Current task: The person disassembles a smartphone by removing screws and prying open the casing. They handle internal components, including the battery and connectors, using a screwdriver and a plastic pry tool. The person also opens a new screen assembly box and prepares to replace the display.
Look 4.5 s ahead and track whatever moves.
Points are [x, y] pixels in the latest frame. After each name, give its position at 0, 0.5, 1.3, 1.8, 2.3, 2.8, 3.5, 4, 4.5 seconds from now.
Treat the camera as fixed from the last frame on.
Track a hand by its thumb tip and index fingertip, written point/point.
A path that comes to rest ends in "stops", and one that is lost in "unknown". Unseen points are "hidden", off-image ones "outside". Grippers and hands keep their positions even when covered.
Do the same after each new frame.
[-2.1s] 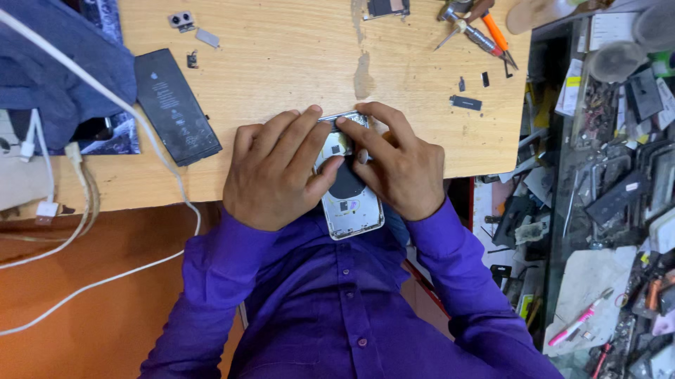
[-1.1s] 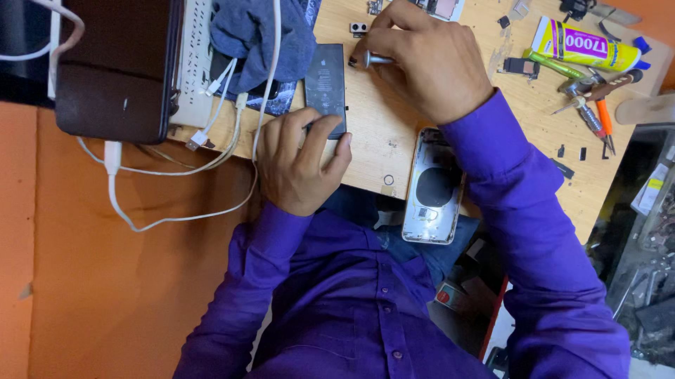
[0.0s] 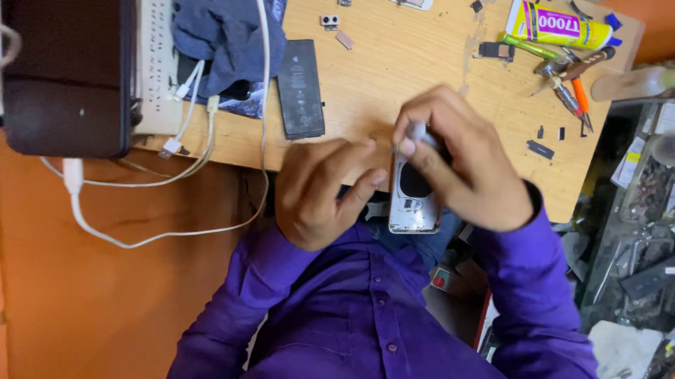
open phone back housing: [417, 179] [417, 179] [432, 179] [433, 178] [428, 178] [429, 178] [437, 188] [439, 185] hidden
silver precision screwdriver: [422, 135] [456, 230] [463, 149] [466, 149] [469, 145] [457, 144] [449, 153] [458, 151] hidden
left hand: [375, 171]/[362, 149] [416, 214]/[426, 201] [420, 160]/[419, 138] [419, 161]/[423, 137] [426, 166]/[431, 131] [431, 163]/[437, 127] [423, 174]/[433, 144] [405, 182]/[411, 152] [335, 143]/[319, 124]
right hand: [413, 150]/[408, 141] [446, 220]/[445, 207] [457, 145]/[454, 129] [456, 141]/[452, 130] [453, 142]/[460, 133] [449, 144]/[453, 131] [447, 155]/[453, 142] [457, 151]/[458, 132] [328, 178]/[330, 146]

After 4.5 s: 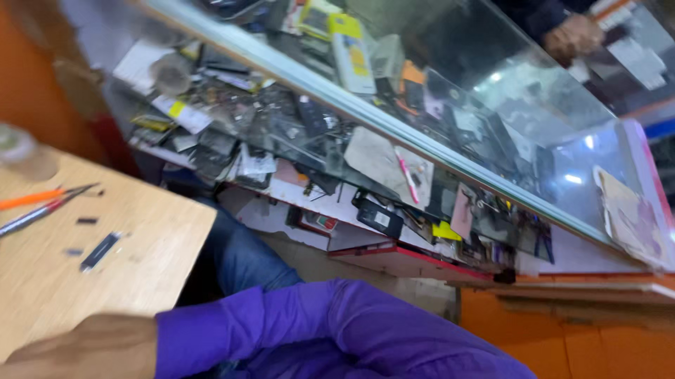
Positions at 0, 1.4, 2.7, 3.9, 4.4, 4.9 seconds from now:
silver precision screwdriver: hidden [164, 271] outside [141, 219] [148, 222] [155, 222]
left hand: [48, 331]/outside [143, 326]/[127, 340] outside [92, 299]/[50, 317] [105, 298]/[61, 316] [103, 297]/[63, 310]
right hand: outside [175, 259]/[155, 259] outside [109, 261]/[189, 148] [114, 262]/[196, 157] [126, 261]/[204, 155]

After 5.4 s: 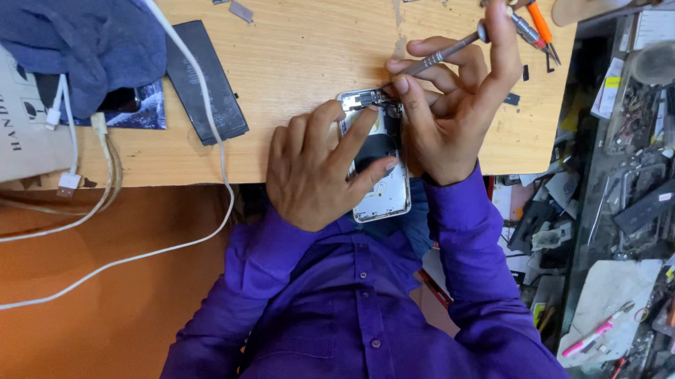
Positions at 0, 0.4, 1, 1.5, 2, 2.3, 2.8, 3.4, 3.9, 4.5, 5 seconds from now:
silver precision screwdriver: [435, 59] [422, 59] [390, 76] [392, 74] [398, 77] [396, 73] [416, 65] [405, 70] [401, 84] [404, 73] [464, 32]
left hand: [392, 162]/[369, 111] [391, 158]/[369, 99] stops
right hand: [404, 77]/[517, 13] [392, 76]/[475, 24] [389, 85]/[411, 46] [390, 82]/[418, 51] [384, 79]/[413, 47] [389, 86]/[420, 44] [398, 77]/[456, 36] [395, 80]/[428, 42] [384, 83]/[420, 55] [391, 82]/[425, 41] [436, 41]/outside

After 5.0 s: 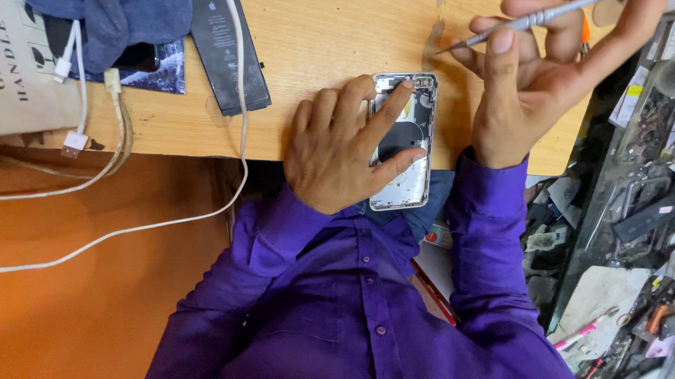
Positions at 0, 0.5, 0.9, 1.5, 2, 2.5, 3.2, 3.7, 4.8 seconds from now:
silver precision screwdriver: [522, 23] outside [297, 1] outside [523, 124] [528, 141] [482, 47] [477, 53] [448, 70]
left hand: [419, 154]/[407, 86] [344, 140]/[329, 108] [256, 119]/[240, 97] [291, 125]/[278, 112] [430, 160]/[426, 148] [433, 161]/[427, 151] [418, 146]/[402, 93] stops
right hand: [491, 30]/outside [319, 31]/outside outside outside [475, 137]/[629, 101] [479, 151]/[632, 142] [447, 69]/[585, 10] [437, 72]/[548, 32] [429, 79]/[484, 45]

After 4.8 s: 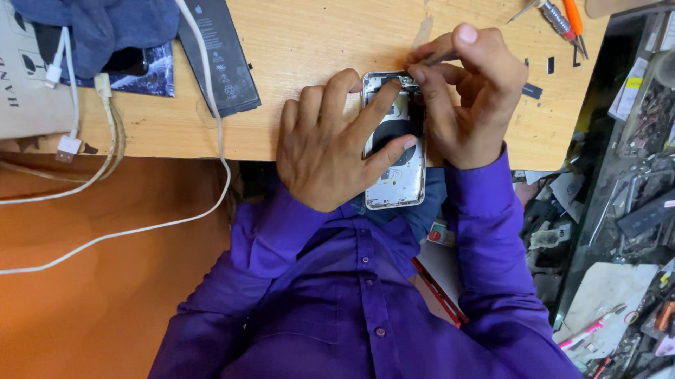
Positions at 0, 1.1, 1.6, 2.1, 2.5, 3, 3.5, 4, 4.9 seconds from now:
silver precision screwdriver: [435, 58] [448, 53] [440, 57] [435, 62] [437, 55] [446, 53] [543, 26] [318, 10] [467, 110]
left hand: [408, 139]/[391, 85] [414, 145]/[402, 84] [412, 147]/[404, 83] [411, 150]/[402, 84] [410, 151]/[401, 80] [409, 147]/[401, 78] [390, 166]/[382, 103] [300, 175]/[300, 161] [382, 160]/[365, 142]
right hand: [417, 69]/[468, 30] [426, 66]/[491, 31] [422, 70]/[481, 38] [411, 71]/[469, 46] [411, 57]/[478, 32] [412, 60]/[486, 30] [506, 37]/[643, 20] [325, 28]/outside [425, 137]/[580, 68]

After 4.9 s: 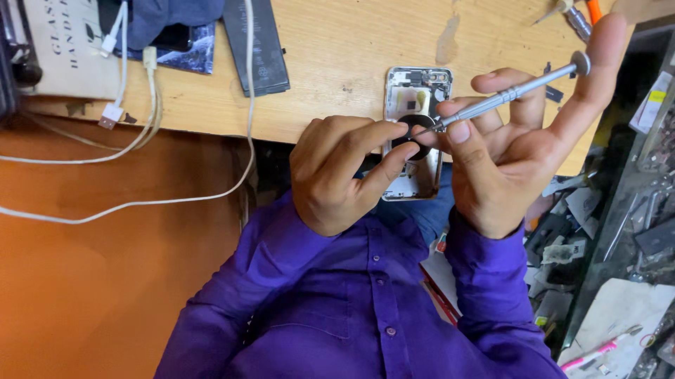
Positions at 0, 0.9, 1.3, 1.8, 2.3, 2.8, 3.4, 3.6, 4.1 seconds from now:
open phone back housing: [416, 133] [416, 133] [414, 140] [437, 165] stops
silver precision screwdriver: [496, 100] [513, 122] [548, 120] [499, 117] [491, 120] [468, 134] [465, 131] [464, 136] [461, 149]
left hand: [410, 146]/[396, 126] [429, 158]/[419, 124] [387, 185]/[408, 173] [408, 190]/[429, 183] [411, 194]/[425, 185] [412, 192]/[429, 182] [411, 194]/[425, 185] stops
right hand: [454, 123]/[610, 62] [466, 134]/[632, 98] [525, 124]/[637, 126] [472, 118]/[564, 106] [468, 122]/[543, 115] [470, 130]/[484, 135] [442, 142]/[453, 139] [447, 151]/[439, 144] [441, 160]/[432, 150]

